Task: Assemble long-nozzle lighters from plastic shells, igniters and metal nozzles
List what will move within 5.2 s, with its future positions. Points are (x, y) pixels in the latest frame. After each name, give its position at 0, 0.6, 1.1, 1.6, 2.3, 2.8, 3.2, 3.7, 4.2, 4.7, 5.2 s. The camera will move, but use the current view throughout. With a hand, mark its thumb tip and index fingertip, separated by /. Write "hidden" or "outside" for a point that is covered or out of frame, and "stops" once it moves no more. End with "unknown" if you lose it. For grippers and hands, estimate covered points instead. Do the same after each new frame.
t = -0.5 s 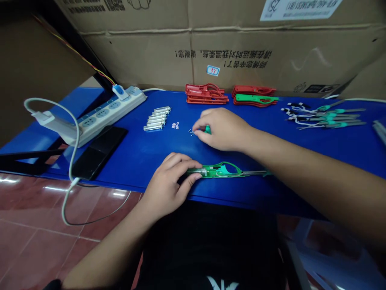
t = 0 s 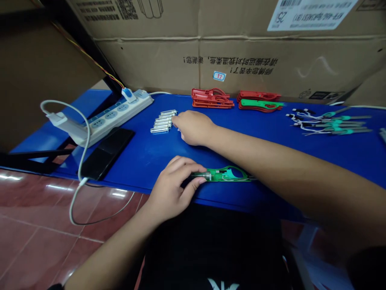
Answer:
green lighter body with metal nozzle: (234, 176) (233, 176) (234, 176) (223, 179) stops
small clear gas cartridge: (201, 175) (200, 175) (198, 174) (197, 173) (196, 170) (196, 168) (197, 171) stops
tiny pink plastic ring: hidden hidden hidden hidden hidden (200, 161) (200, 161) (209, 161) (208, 159) (207, 168) (205, 170)
left hand: (203, 178)/(206, 170) (202, 178)/(205, 170) (200, 176)/(204, 169) (200, 176)/(203, 169) (200, 173)/(204, 161) (198, 173)/(204, 166) (199, 175)/(206, 165) (200, 175)/(209, 163) (199, 175)/(211, 161) (199, 175)/(205, 166) (197, 174)/(202, 166)
right hand: (183, 129)/(177, 128) (193, 135)/(186, 137) (196, 145)/(192, 149) (198, 151)/(196, 152) (203, 147)/(190, 148) (201, 159)/(201, 161) (204, 159)/(201, 164) (215, 162)/(214, 163) (213, 160)/(212, 161) (212, 166)/(210, 169) (210, 166)/(209, 170)

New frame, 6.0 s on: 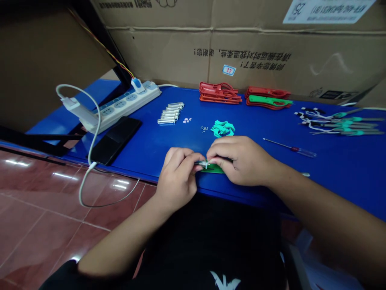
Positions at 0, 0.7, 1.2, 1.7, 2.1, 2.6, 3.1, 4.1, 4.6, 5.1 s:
green lighter body with metal nozzle: (221, 169) (237, 168) (240, 169) (240, 168) (241, 167) (241, 167) (241, 167) (243, 167) stops
small clear gas cartridge: (199, 164) (205, 165) (212, 168) (213, 168) (213, 169) stops
left hand: (197, 164)/(205, 160) (208, 169)/(213, 161) (215, 172)/(220, 165) (215, 172)/(220, 166) (216, 173)/(221, 166) (217, 173)/(222, 166) (218, 173)/(222, 166) (220, 174)/(222, 167) stops
right hand: (213, 160)/(210, 166) (232, 162)/(233, 163) (231, 171)/(229, 174) (232, 171)/(231, 174) (232, 170)/(230, 173) (232, 169)/(230, 173) (234, 171)/(228, 175) (230, 169)/(229, 175) (258, 170)/(255, 164) (255, 172)/(255, 170)

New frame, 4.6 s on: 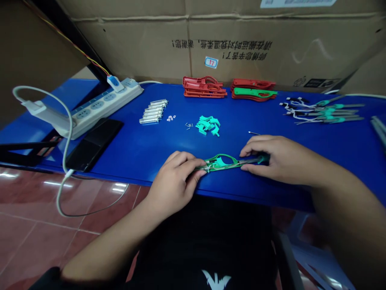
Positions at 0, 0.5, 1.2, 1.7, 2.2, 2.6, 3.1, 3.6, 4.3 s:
green lighter body with metal nozzle: (229, 164) (228, 164) (223, 164) (222, 165) (222, 167) (221, 167) (221, 166) stops
left hand: (204, 171)/(208, 164) (205, 172)/(209, 166) (202, 172)/(205, 169) (197, 172)/(206, 168) (192, 170)/(202, 168) (190, 168)/(200, 165) (186, 168)/(201, 162) (187, 167)/(200, 162) (194, 168)/(210, 167)
right hand: (243, 165)/(240, 159) (239, 167)/(240, 165) (220, 176)/(214, 172) (218, 170)/(215, 175) (217, 171)/(214, 174) (217, 171)/(213, 169) (215, 167)/(206, 166) (215, 173)/(207, 166) (220, 174)/(215, 173)

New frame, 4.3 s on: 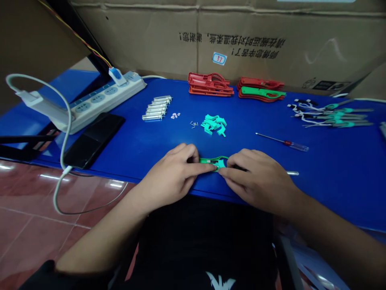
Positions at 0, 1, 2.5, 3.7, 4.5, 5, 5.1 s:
left hand: (200, 169)/(217, 169) (199, 171)/(218, 168) (202, 169)/(209, 167) (191, 168)/(216, 168) (199, 168)/(200, 168) (193, 172)/(198, 164) (191, 173)/(199, 158)
right hand: (226, 176)/(221, 175) (241, 177)/(234, 171) (225, 178)/(221, 177) (227, 185)/(221, 175) (226, 175)/(221, 177) (210, 177)/(199, 167) (210, 178)/(199, 168)

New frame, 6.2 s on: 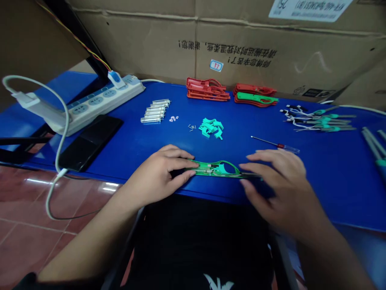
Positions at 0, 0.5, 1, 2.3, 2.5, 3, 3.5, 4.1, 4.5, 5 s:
green lighter body with metal nozzle: (234, 171) (237, 171) (236, 170) (237, 173) (237, 173) (238, 168) (234, 170) (235, 172) (238, 173) (236, 160)
green plastic shell cover: (257, 98) (257, 98) (257, 98) (258, 90) (245, 102) (214, 166) (213, 168) (214, 171) (216, 173) (212, 162)
left hand: (195, 174)/(202, 168) (212, 179)/(221, 173) (211, 178)/(220, 175) (210, 101)/(213, 91) (223, 122)/(231, 90) (203, 175)/(208, 161) (204, 181)/(210, 165) (201, 182)/(204, 164) (215, 190)/(216, 161) (210, 174)/(208, 157)
right hand: (243, 182)/(238, 169) (249, 185)/(238, 176) (245, 184)/(235, 178) (268, 93)/(265, 93) (266, 102)/(260, 103) (225, 170)/(220, 158) (224, 178)/(218, 162) (230, 178)/(224, 161) (248, 182)/(233, 169) (276, 188)/(269, 197)

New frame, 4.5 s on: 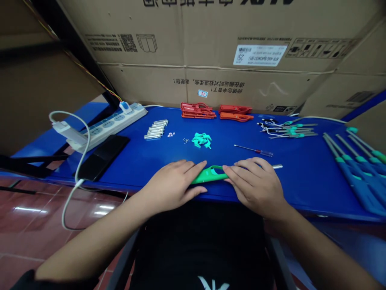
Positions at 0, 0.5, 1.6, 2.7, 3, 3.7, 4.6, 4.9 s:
green lighter body with metal nozzle: (223, 173) (222, 164) (234, 178) (233, 177) (235, 183) (231, 189) (219, 175) (219, 174)
green plastic shell cover: (206, 175) (203, 167) (211, 179) (211, 185) (212, 186) (211, 187) (208, 174) (208, 173)
left hand: (205, 188)/(205, 165) (201, 176)/(200, 163) (210, 190)/(209, 165) (215, 194)/(207, 183) (214, 196)/(209, 187) (212, 185)/(221, 183) (209, 173)/(212, 177) (210, 170)/(214, 177)
right hand: (230, 179)/(218, 170) (249, 180)/(246, 190) (239, 169)/(246, 184) (235, 173)/(232, 173) (237, 182)/(229, 182) (227, 191)/(229, 192) (228, 179)/(225, 180) (228, 179)/(224, 184)

